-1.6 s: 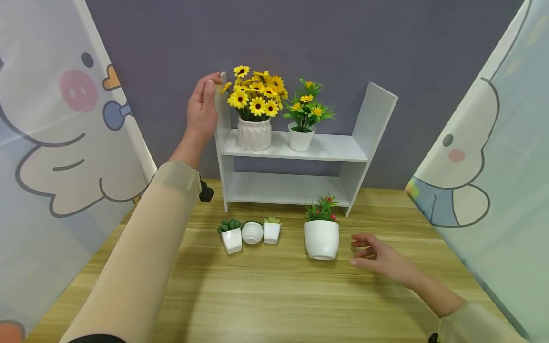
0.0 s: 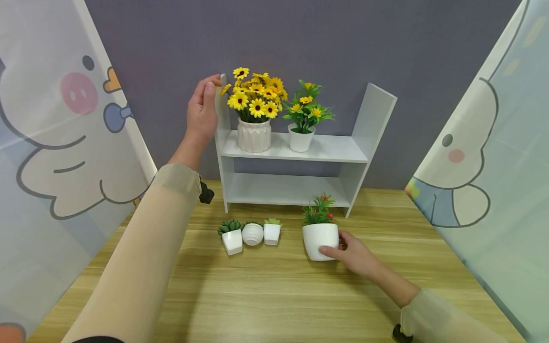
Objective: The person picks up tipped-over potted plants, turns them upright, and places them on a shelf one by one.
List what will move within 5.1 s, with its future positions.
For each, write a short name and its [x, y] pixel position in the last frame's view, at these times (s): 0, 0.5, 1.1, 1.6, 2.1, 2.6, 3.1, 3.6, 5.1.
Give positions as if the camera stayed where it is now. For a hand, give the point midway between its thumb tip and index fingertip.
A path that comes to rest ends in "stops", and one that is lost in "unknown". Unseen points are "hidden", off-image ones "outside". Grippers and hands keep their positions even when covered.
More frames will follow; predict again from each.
red flowers in a white pot: [321, 235] [322, 236] [324, 234] [325, 233] [324, 233] [323, 233] [322, 232] [324, 231] [352, 147]
right hand: [328, 244] [328, 247] [330, 244] [329, 245] [329, 243] [328, 242] [327, 241] [326, 240] [359, 154]

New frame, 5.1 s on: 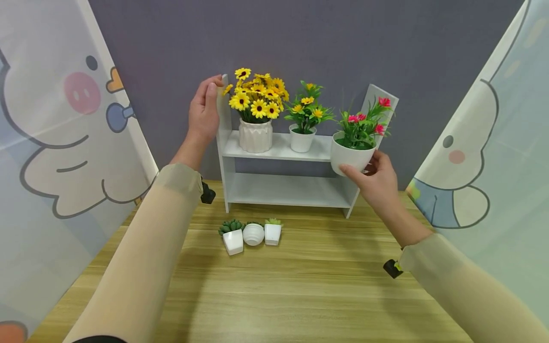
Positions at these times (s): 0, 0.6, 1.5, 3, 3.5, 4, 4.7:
red flowers in a white pot: [353, 148] [349, 136] [344, 132] stops
right hand: [360, 155] [354, 143] [347, 137] [352, 147] [339, 183] [325, 221] [295, 242]

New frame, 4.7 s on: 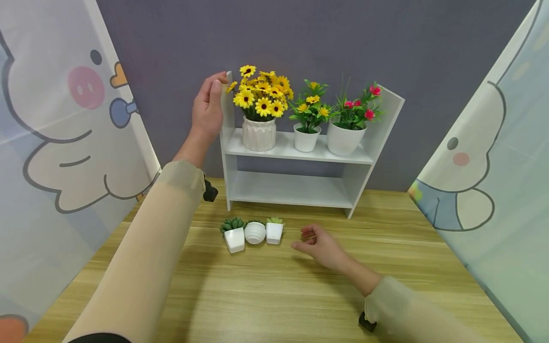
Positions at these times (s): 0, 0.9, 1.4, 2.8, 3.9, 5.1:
light green succulent in a small square white pot: [274, 232] [274, 230] [277, 229] [286, 230] [293, 232] [298, 227]
right hand: [297, 242] [274, 238] [278, 236] [289, 237] [295, 241] [300, 232]

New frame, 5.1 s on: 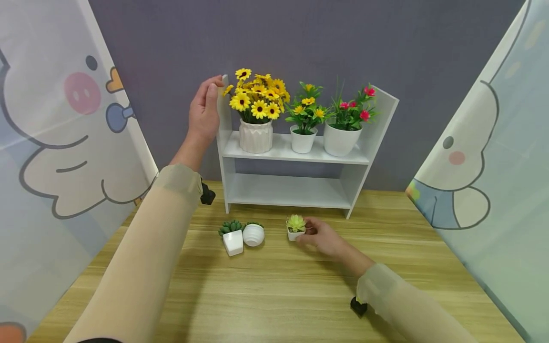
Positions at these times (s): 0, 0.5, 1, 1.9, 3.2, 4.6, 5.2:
light green succulent in a small square white pot: [296, 228] [313, 215] [332, 200] [336, 194] stops
right hand: [298, 233] [316, 218] [337, 203] [343, 198] [346, 206] [288, 239] [257, 242]

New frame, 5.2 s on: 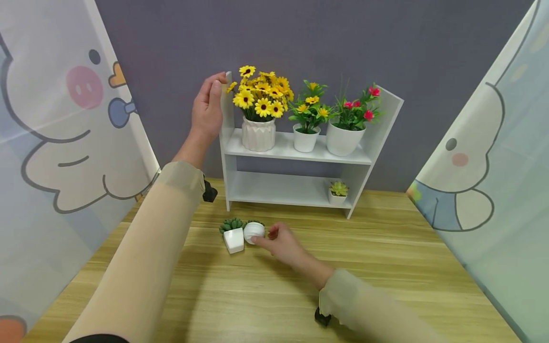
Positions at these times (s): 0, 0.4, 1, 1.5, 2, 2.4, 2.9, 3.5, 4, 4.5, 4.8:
green succulent in a round ribbed white pot: [254, 232] [255, 232] [255, 232] [257, 232] [260, 232] [262, 231] [265, 231] stops

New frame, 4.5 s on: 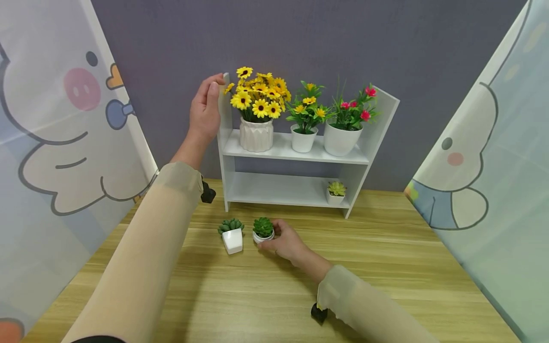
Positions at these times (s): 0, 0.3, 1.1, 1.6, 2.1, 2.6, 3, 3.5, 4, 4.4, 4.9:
green succulent in a round ribbed white pot: [263, 232] [265, 230] [289, 200] [294, 194] [292, 191] stops
right hand: [260, 240] [262, 238] [290, 204] [296, 197] [292, 197] [290, 195] [291, 195] [298, 198] [304, 217] [299, 233] [281, 244]

